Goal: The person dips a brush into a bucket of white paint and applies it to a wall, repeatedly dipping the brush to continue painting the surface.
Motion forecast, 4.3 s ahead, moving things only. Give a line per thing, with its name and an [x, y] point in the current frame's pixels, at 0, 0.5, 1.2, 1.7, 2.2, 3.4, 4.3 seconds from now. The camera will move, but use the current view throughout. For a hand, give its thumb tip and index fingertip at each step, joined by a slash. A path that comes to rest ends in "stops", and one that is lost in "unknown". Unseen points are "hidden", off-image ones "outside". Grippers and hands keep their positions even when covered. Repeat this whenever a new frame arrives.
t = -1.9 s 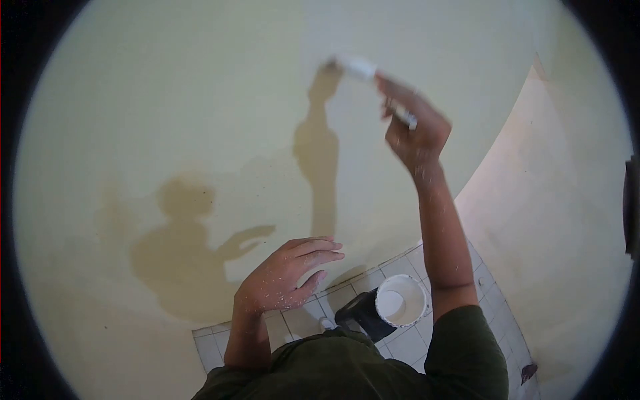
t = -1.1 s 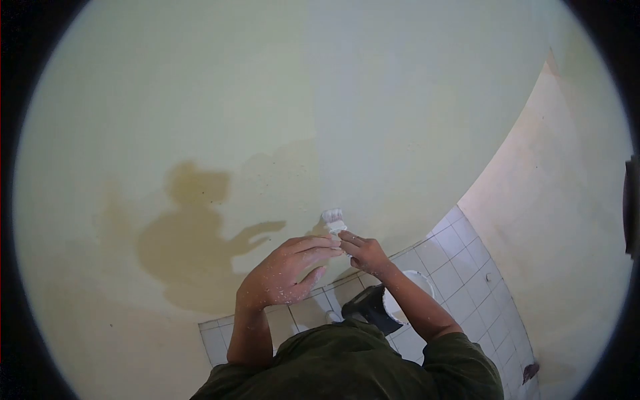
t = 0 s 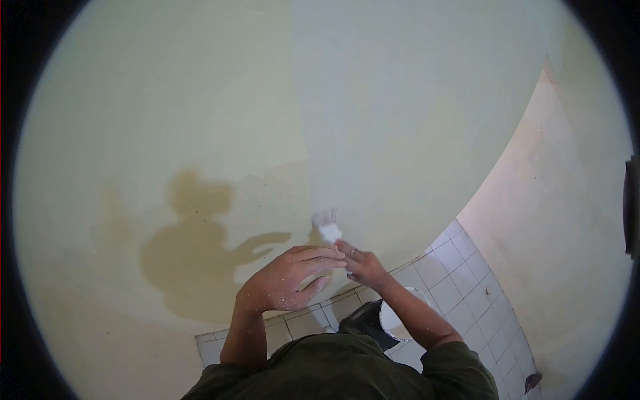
white paintbrush: [331, 234] [349, 122] [336, 222] [353, 136] [350, 103] [340, 217] [343, 208]
left hand: [323, 280]/[343, 265] [329, 282]/[347, 268] [322, 285]/[341, 270] [335, 287]/[353, 273] [335, 295]/[352, 280] [335, 323]/[350, 315] [343, 301]/[357, 290]
right hand: [347, 267]/[337, 255] [385, 165]/[364, 140] [359, 251]/[341, 241] [395, 165]/[366, 141] [363, 152]/[355, 142] [347, 252]/[342, 245] [352, 242]/[351, 235]

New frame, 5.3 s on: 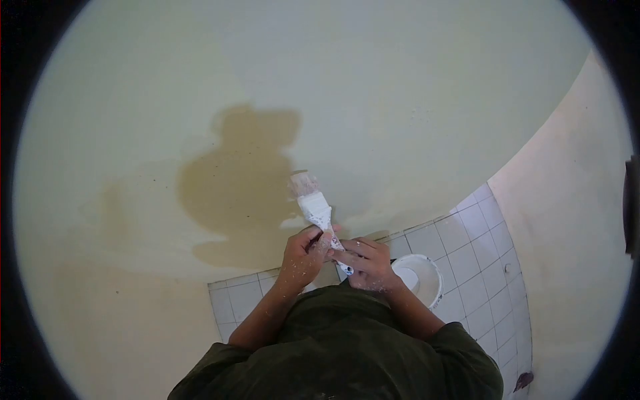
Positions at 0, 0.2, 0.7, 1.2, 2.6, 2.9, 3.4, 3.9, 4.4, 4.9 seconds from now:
white paintbrush: [318, 213] [319, 211] [320, 237] [300, 104] [318, 41] outside [335, 202] [321, 128] outside hidden
left hand: [328, 234]/[336, 228] [330, 239]/[332, 236] [321, 260]/[323, 254] [265, 282]/[276, 266] [237, 312]/[249, 303] [237, 314]/[248, 304] [238, 312]/[251, 303] [237, 311]/[248, 291] [239, 309]/[247, 287] [150, 317]/[137, 309]
right hand: [346, 263]/[332, 249] [353, 271]/[343, 233] [338, 246]/[332, 248] [313, 146]/[333, 121] [333, 70]/[358, 49] outside [340, 218]/[345, 212] [332, 161]/[346, 146] outside unknown

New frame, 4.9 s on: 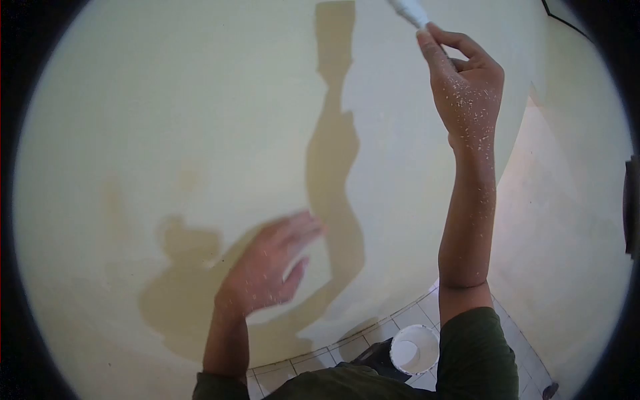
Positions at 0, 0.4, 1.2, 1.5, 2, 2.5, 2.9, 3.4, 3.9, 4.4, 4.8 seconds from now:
white paintbrush: [412, 13] [365, 121] [376, 8] [376, 40] [383, 173] [388, 24] [376, 72] [371, 226] [393, 102] [387, 133] [376, 233]
left hand: [298, 260]/[322, 229] [296, 143]/[316, 125] [297, 139]/[312, 123] [296, 137]/[310, 121] [300, 135]/[314, 121] [300, 134]/[312, 120] [299, 134]/[312, 120] [306, 139]/[319, 126] [304, 131]/[316, 119] stops
right hand: [417, 38]/[419, 33] [397, 147]/[386, 137] [403, 8]/[409, 13] [404, 55]/[409, 52] [404, 174]/[405, 170] [416, 30]/[419, 29] [404, 82]/[400, 75] [387, 229]/[384, 227] [408, 103]/[411, 98] [400, 150]/[407, 157] [388, 233]/[389, 230]

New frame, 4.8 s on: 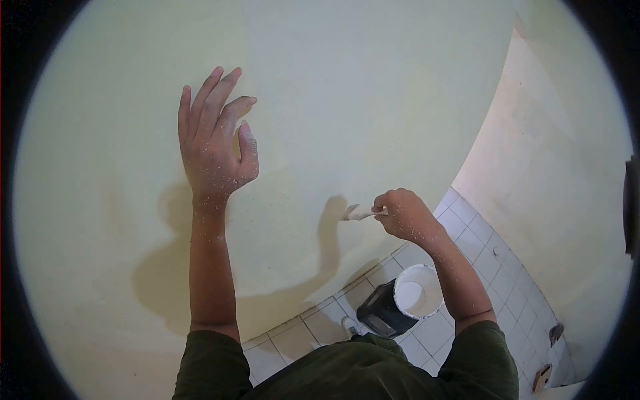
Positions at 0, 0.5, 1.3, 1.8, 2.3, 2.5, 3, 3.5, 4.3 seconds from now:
white paintbrush: [363, 214] [364, 44] [334, 224] [345, 41] [331, 217] [340, 217] [330, 57] [335, 236] [326, 99]
left hand: [235, 127]/[251, 103] [237, 127]/[253, 100] [230, 128]/[243, 103] [229, 130]/[243, 103] [257, 169]/[266, 142] stops
right hand: [378, 213]/[379, 207] [390, 78]/[394, 76] [350, 231]/[354, 226] [372, 77]/[380, 83] [346, 230]/[348, 226] [355, 229]/[358, 223] [355, 93]/[364, 90] [348, 244]/[350, 240] [349, 131]/[352, 128]

